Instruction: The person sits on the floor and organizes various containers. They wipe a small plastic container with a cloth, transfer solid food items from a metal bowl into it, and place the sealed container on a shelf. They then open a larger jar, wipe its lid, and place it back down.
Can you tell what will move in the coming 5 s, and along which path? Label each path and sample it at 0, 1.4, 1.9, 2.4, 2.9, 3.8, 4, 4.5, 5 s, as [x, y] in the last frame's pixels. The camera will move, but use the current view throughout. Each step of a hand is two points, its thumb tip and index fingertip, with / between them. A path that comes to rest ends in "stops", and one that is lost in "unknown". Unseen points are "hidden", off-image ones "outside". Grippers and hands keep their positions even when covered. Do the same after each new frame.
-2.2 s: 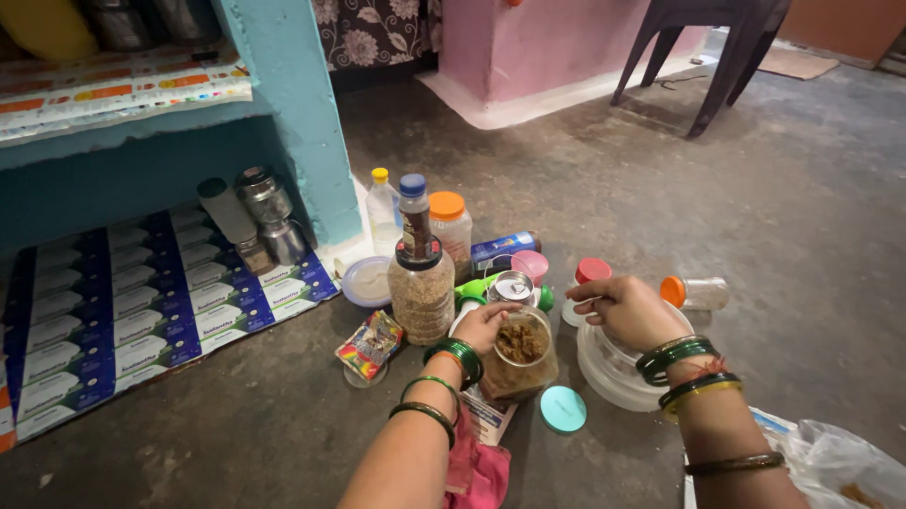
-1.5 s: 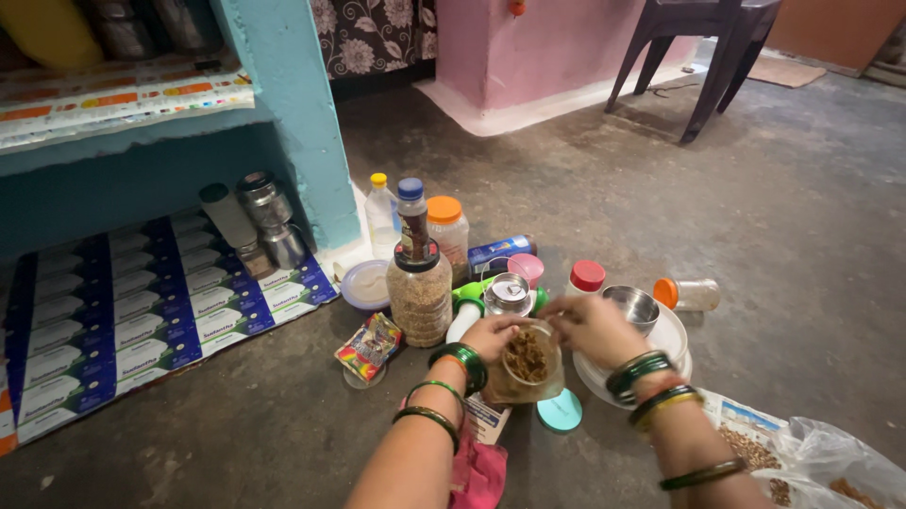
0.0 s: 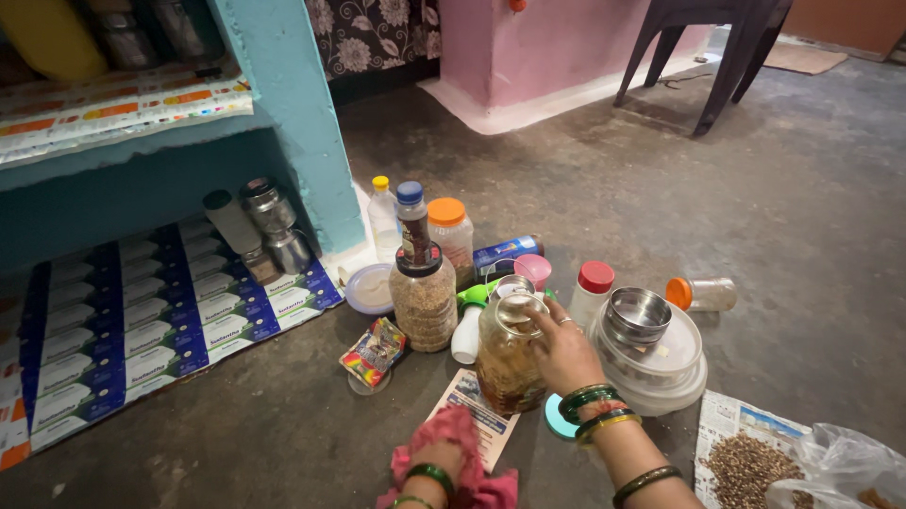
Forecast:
large clear jar with brown contents: [510, 356] [525, 362] [525, 362] [527, 349] [520, 333] [519, 350] [532, 369] [512, 420] [512, 420]
round teal lid: [562, 416] [562, 416] [562, 416] [562, 416] [556, 402] [585, 357] [578, 317] [572, 275] [578, 232]
pink cloth: [457, 460] [468, 399] [459, 356] [429, 396] [429, 396] [429, 396] [429, 396] [429, 396] [452, 409]
left hand: [463, 450]/[465, 443] [482, 314]/[483, 314] [467, 308]/[456, 310] [541, 321]/[501, 281] [546, 354]/[512, 289] [554, 369]/[530, 305] [566, 376]/[538, 312] [542, 345]/[508, 312] [449, 386]/[441, 374]
right hand: [532, 346]/[526, 306] [473, 364]/[467, 353] [536, 312]/[532, 297] [565, 400]/[573, 376] [556, 442]/[555, 396] [584, 341]/[588, 334] [587, 302]/[583, 290] [608, 244]/[575, 243] [633, 183]/[575, 200]

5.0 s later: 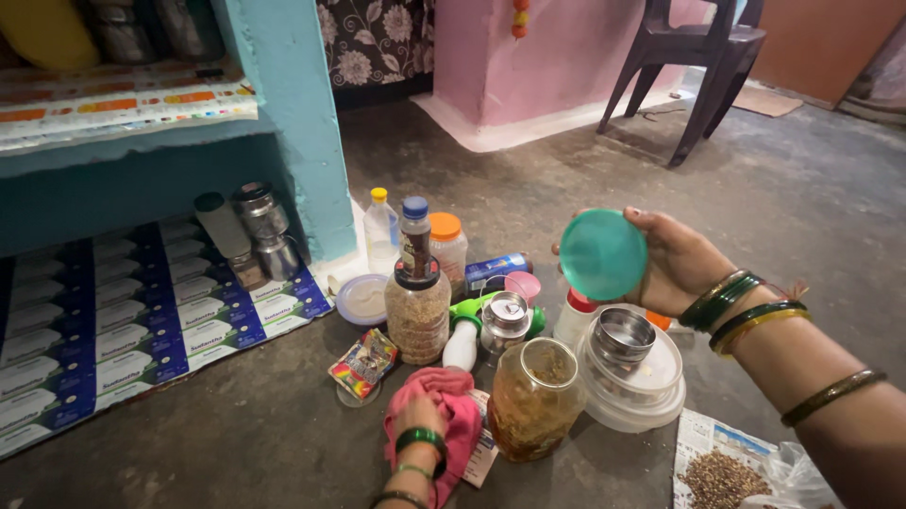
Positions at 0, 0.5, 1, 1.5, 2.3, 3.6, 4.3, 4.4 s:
round teal lid: [603, 254] [577, 241] [490, 233] [446, 275] [456, 266] [449, 275] [460, 293] [461, 286]
pink cloth: [439, 421] [490, 353] [519, 351] [496, 337] [470, 368] [455, 387] [483, 341] [483, 346]
left hand: [437, 398]/[428, 386] [458, 265]/[458, 269] [474, 235]/[482, 246] [442, 274]/[454, 268] [434, 239]/[466, 235] [432, 254]/[468, 249] [452, 251]/[486, 247] [458, 252]/[489, 249]
right hand: [631, 210]/[575, 222] [615, 191]/[561, 209] [545, 236]/[513, 257] [516, 268]/[512, 260] [487, 298]/[482, 281] [468, 314]/[453, 303] [497, 284]/[492, 269] [497, 295]/[494, 279]

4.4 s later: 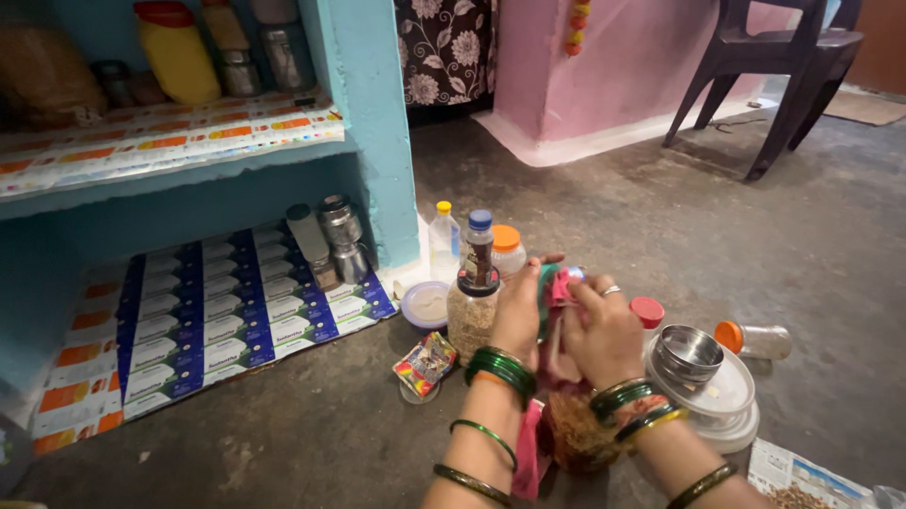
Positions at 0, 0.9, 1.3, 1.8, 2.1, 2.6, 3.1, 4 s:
round teal lid: [545, 293] [527, 298] [529, 299] [530, 301] [549, 320] hidden hidden [542, 294]
pink cloth: [555, 353] [571, 342] [543, 384] [538, 409] [557, 388] [552, 387] [554, 388] [542, 421]
left hand: [533, 262]/[562, 260] [509, 255]/[516, 261] [501, 267]/[552, 278] [486, 264]/[555, 272] [521, 267]/[578, 276] [510, 267]/[580, 278] [504, 269]/[565, 277] [491, 265]/[562, 273]
right hand: [569, 305]/[567, 289] [607, 254]/[595, 258] [530, 306]/[542, 300] [537, 300]/[551, 303] [560, 280]/[574, 290] [545, 293]/[556, 300] [542, 296]/[544, 297] [545, 312]/[549, 314]

